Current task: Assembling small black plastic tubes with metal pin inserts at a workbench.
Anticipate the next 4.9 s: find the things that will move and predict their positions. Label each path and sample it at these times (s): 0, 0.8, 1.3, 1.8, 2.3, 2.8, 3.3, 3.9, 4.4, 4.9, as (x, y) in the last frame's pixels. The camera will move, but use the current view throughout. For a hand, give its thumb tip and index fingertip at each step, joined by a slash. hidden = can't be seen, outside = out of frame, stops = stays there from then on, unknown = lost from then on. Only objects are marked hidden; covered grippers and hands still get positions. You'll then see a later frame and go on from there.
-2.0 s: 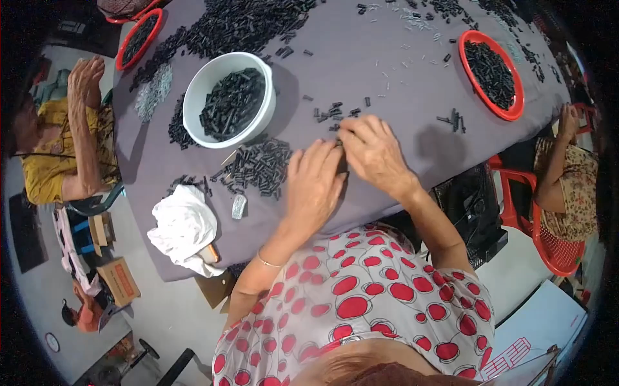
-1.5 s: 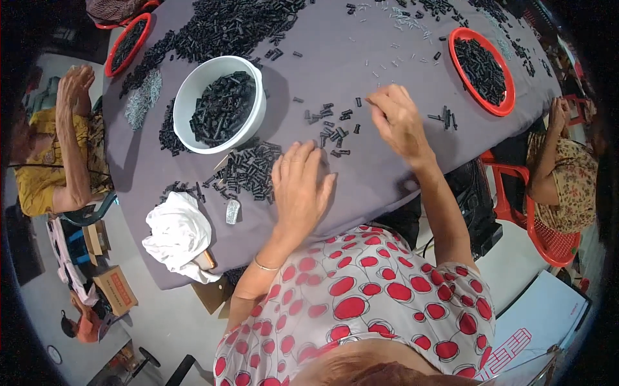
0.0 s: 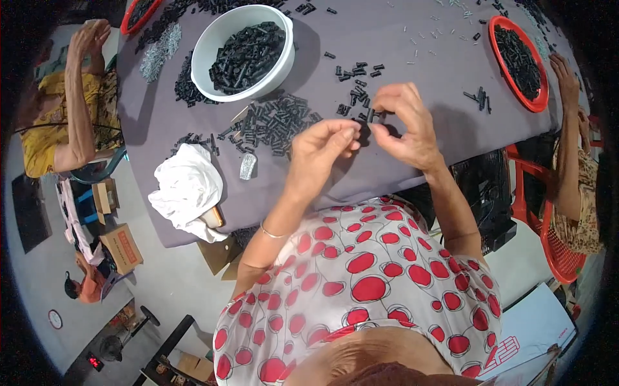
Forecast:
short black plastic cap: hidden (400, 93) (400, 93) (400, 93) (400, 93) (400, 93) (400, 89) (379, 120) (365, 136) (367, 138)
left hand: (348, 132)/(355, 129) (352, 139)/(353, 130) (348, 142)/(348, 132) (351, 138)/(352, 128) (355, 143)/(356, 132) (350, 146)/(351, 135) (347, 144)/(347, 136) (351, 143)/(353, 132) (354, 144)/(356, 136) (357, 146)/(357, 136)
right hand: (376, 125)/(377, 105) (403, 110)/(403, 101) (415, 68)/(414, 63) (382, 125)/(380, 119) (372, 140)/(365, 129) (392, 131)/(389, 119) (403, 96)/(400, 83) (388, 119)/(386, 111) (373, 135)/(373, 125) (375, 137)/(375, 130)

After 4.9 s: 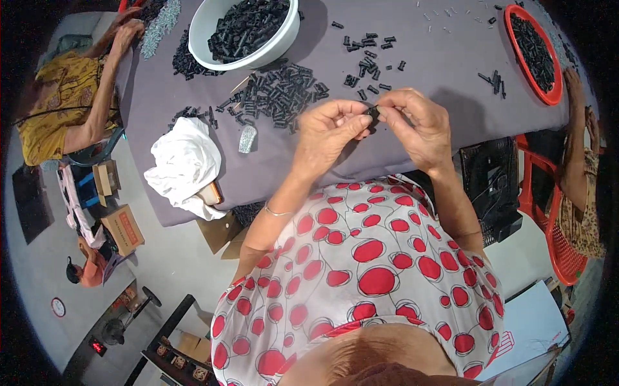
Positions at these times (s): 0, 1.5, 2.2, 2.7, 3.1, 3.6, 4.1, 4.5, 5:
left hand: (364, 120)/(365, 110) (360, 113)/(365, 107) (364, 107)/(371, 109) (362, 103)/(367, 107) (351, 100)/(363, 105) (352, 103)/(365, 110) (361, 108)/(369, 114) (362, 109)/(369, 119) (357, 112)/(363, 113)
right hand: (383, 111)/(383, 103) (374, 123)/(376, 101) (368, 119)/(376, 98) (367, 120)/(373, 93) (365, 118)/(372, 98) (366, 117)/(374, 100) (370, 118)/(376, 108) (369, 120)/(373, 112) (397, 91)/(395, 73)

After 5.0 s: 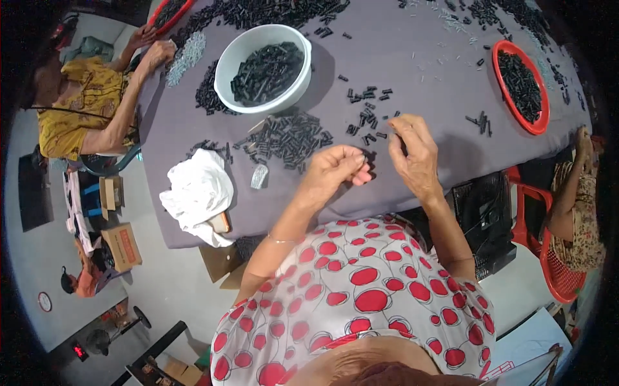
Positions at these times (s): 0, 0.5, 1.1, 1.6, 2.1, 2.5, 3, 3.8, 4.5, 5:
bunch of black plastic pieces: hidden hidden hidden hidden hidden hidden hidden (294, 22) (334, 42) (335, 74)
left hand: (358, 157)/(364, 157) (289, 115)/(284, 109) (265, 86)/(257, 78) (346, 133)/(342, 125) (358, 135)/(357, 129) (368, 138)/(365, 125) (379, 154)/(379, 140) (381, 161)/(380, 147) stops
right hand: (394, 137)/(392, 121) (381, 148)/(374, 125) (409, 130)/(406, 121) (407, 135)/(407, 126) (404, 131)/(405, 116) (390, 134)/(388, 119) (358, 47)/(358, 32) (301, 45)/(287, 39) (340, 37)/(324, 26) (334, 76)/(318, 64)

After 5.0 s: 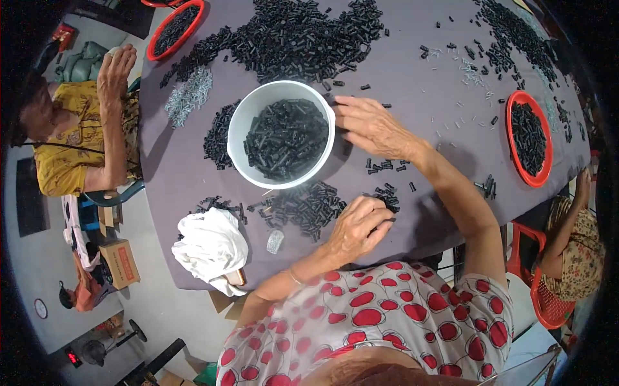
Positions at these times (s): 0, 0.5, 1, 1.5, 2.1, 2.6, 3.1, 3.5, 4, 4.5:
bunch of black plastic pieces: (350, 133) (371, 152) (375, 160) (372, 174) (377, 181) (381, 177) (383, 186) (383, 191) (393, 183) (393, 183)
left hand: (387, 225)/(388, 216) (385, 221)/(387, 213) (363, 196)/(363, 193) (354, 189)/(354, 184) (349, 190)/(346, 187) (350, 190)/(345, 188) (365, 201)/(363, 198) (374, 213)/(372, 210) (378, 216)/(377, 213) (377, 215)/(377, 212)
right hand: (349, 134)/(333, 121) (387, 188)/(376, 176) (398, 184)/(391, 170) (354, 159)/(345, 139) (372, 184)/(364, 162) (383, 203)/(376, 181) (386, 218)/(385, 187) (384, 205)/(386, 174) (432, 153)/(433, 138) (410, 169)/(412, 158)

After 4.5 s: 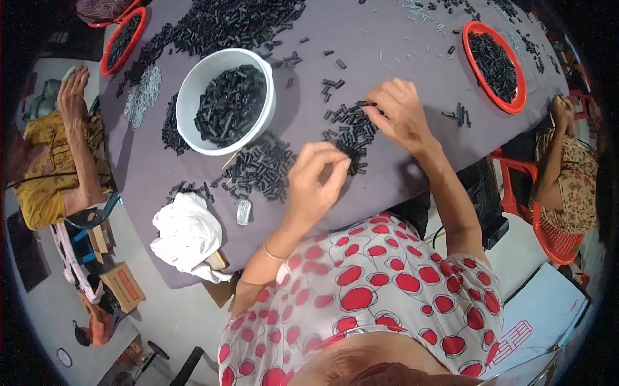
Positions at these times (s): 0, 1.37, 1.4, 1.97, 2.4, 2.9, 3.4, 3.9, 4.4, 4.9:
black plastic tube: (348, 158) (353, 179) (354, 180) (356, 178) (353, 166) (349, 151) (357, 159) (358, 168) (364, 175) (358, 164)
short black plastic cap: (384, 128) (384, 128) (384, 128) (384, 128) (384, 128) (384, 128) (384, 128) (384, 128) (385, 127) (377, 147)
left hand: (343, 163)/(341, 160) (347, 176)/(355, 172) (348, 176)/(356, 173) (348, 179)/(356, 176) (344, 168)/(350, 163) (342, 157)/(346, 151) (351, 164)/(351, 158) (347, 168)/(356, 163) (357, 177)/(364, 173) (350, 167)/(356, 161)
right hand: (369, 111)/(368, 99) (360, 177)/(351, 165) (361, 178)/(353, 167) (366, 179)/(364, 169) (393, 87)/(396, 81) (376, 124)/(379, 120) (369, 164)/(370, 158) (401, 141)/(401, 131) (389, 133)/(390, 124) (385, 151)/(385, 145)

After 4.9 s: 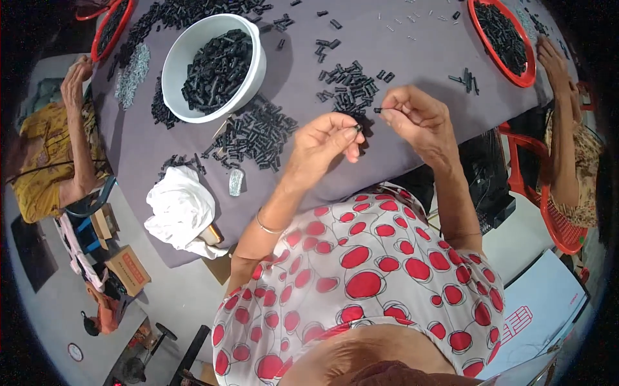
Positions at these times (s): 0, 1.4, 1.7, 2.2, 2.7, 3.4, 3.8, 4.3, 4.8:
black plastic tube: (358, 128) (354, 122) (351, 121) (346, 118) (345, 117) (340, 115) (342, 115) (346, 120) (351, 125)
short black plastic cap: (378, 110) (359, 120) (355, 119) (349, 116) (348, 113) (341, 112) (343, 112) (343, 114) (344, 117)
left hand: (349, 131)/(355, 125) (349, 128)/(352, 124) (347, 126)/(349, 124) (343, 124)/(345, 122) (339, 123)/(342, 120) (334, 120)/(339, 120) (330, 116)/(341, 114) (327, 117)/(348, 117) (341, 124)/(351, 121)
right hand: (387, 115)/(387, 108) (369, 121)/(370, 114) (366, 120)/(365, 113) (361, 115)/(358, 109) (358, 116)/(357, 109) (349, 115)/(347, 110) (347, 125)/(345, 102) (350, 126)/(349, 105) (349, 134)/(349, 110)

